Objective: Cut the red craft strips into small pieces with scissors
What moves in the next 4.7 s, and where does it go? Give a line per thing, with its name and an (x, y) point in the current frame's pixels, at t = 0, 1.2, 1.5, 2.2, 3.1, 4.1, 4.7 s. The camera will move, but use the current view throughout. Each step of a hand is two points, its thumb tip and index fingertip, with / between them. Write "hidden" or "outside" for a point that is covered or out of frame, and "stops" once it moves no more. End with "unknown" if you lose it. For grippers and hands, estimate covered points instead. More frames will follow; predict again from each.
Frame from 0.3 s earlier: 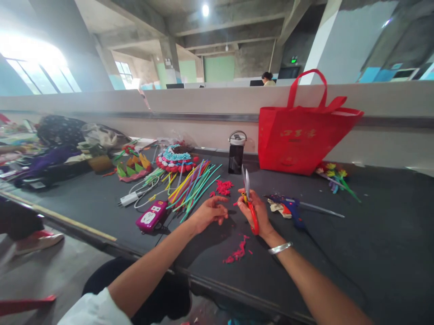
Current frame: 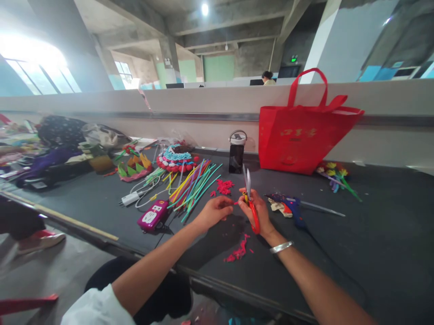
red-handled scissors: (250, 200) (256, 197) stops
short red craft strip: hidden hidden hidden hidden (220, 185) (225, 199) (233, 199)
left hand: (235, 210)/(233, 206) (239, 206)/(238, 209) (222, 200)/(226, 199) (215, 191)/(219, 186) (218, 189)/(220, 190) (222, 213)/(226, 214) (230, 216)/(233, 210)
right hand: (241, 201)/(240, 192) (246, 197)/(247, 189) stops

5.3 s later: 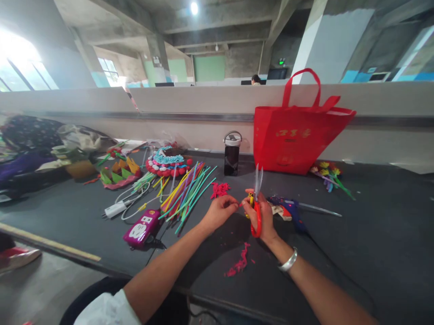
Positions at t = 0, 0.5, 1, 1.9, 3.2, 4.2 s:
red-handled scissors: (255, 204) (252, 206) (243, 212) stops
short red craft strip: (239, 204) (237, 209) (226, 191) stops
left hand: (238, 207)/(239, 209) (237, 209)/(236, 211) (227, 194)/(226, 196) (230, 198)/(228, 197) stops

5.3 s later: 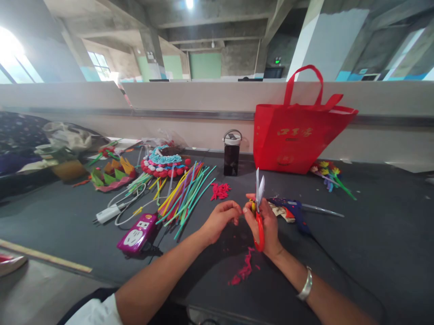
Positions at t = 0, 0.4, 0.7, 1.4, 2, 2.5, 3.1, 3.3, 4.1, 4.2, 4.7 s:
red-handled scissors: (258, 210) (257, 209) (250, 209) (241, 215) stops
short red craft strip: (241, 212) (242, 212) (235, 197) (229, 196) stops
left hand: (242, 214)/(241, 214) (244, 215)/(242, 216) (236, 204)/(234, 205) (231, 200)/(229, 199) stops
right hand: (248, 209)/(248, 198) (247, 208)/(247, 197) (244, 209)/(245, 199) (240, 216)/(239, 204) stops

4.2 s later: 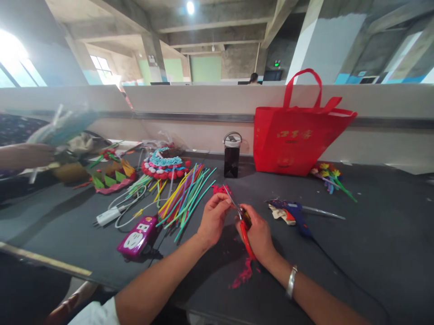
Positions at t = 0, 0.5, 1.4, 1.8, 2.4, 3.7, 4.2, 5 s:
red-handled scissors: (241, 218) (242, 218) (261, 210) (261, 210) (263, 209) (241, 220) stops
short red craft strip: (229, 198) (229, 198) (243, 213) (239, 206) (244, 212) (229, 200) stops
left hand: (232, 201)/(230, 202) (231, 201)/(229, 202) (242, 217)/(240, 219) (239, 212)/(238, 213) (244, 215)/(241, 215) (232, 202)/(231, 204) stops
right hand: (241, 220)/(238, 208) (241, 219)/(238, 208) (249, 206)/(251, 198) (247, 209)/(249, 200) (250, 209)/(251, 199) (239, 220)/(238, 207) stops

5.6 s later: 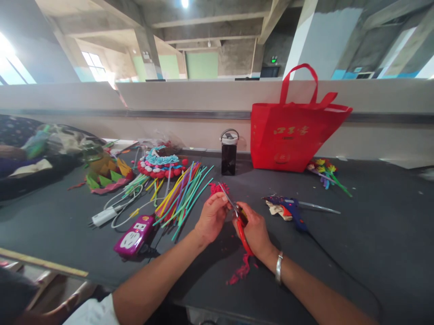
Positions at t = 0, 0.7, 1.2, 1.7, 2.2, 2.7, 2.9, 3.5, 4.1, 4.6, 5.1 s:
red-handled scissors: (239, 217) (240, 216) (240, 215) (241, 215) (245, 211) (255, 211) (255, 210) (259, 205) (256, 207) (240, 214) (239, 215)
short red craft strip: (226, 196) (229, 197) (231, 199) (233, 200) (234, 199) (239, 207) (240, 211) (242, 210) (239, 207) (227, 194) (229, 198)
left hand: (228, 198)/(227, 201) (232, 200)/(231, 204) (234, 203)/(233, 206) (235, 204)/(234, 207) (235, 204)/(234, 207) (237, 212)/(236, 216) (238, 213)/(239, 215) (240, 212)/(240, 212) (237, 209)/(236, 211) (228, 199)/(227, 199) (232, 202)/(230, 201)
right hand: (237, 217)/(234, 206) (238, 218)/(236, 205) (239, 217)/(236, 204) (239, 218)/(237, 204) (242, 216)/(239, 203) (243, 210)/(245, 197) (243, 209)/(244, 198) (248, 206)/(249, 196) (244, 207)/(245, 198) (238, 218)/(237, 202) (238, 218)/(237, 203)

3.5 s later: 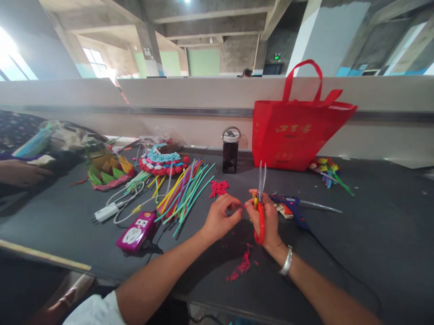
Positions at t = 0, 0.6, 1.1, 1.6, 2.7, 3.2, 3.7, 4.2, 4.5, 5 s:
red-handled scissors: (260, 202) (257, 205) (241, 211) (240, 213) (240, 212) (240, 213) (240, 212) (239, 212) (240, 212) (248, 207)
short red craft strip: (243, 208) (240, 204) (228, 191) (230, 195) (228, 193) (231, 196) stops
left hand: (241, 209)/(241, 209) (238, 207)/(238, 208) (229, 196)/(229, 196) (233, 199)/(231, 199) (230, 196)/(229, 198) (232, 199)/(231, 201) stops
right hand: (249, 203)/(250, 193) (245, 205)/(246, 195) (239, 215)/(238, 199) (239, 216)/(238, 200) (240, 215)/(238, 200) (239, 216)/(237, 201) (238, 214)/(237, 201) (239, 215)/(237, 202) (239, 215)/(236, 202) (243, 209)/(242, 200)

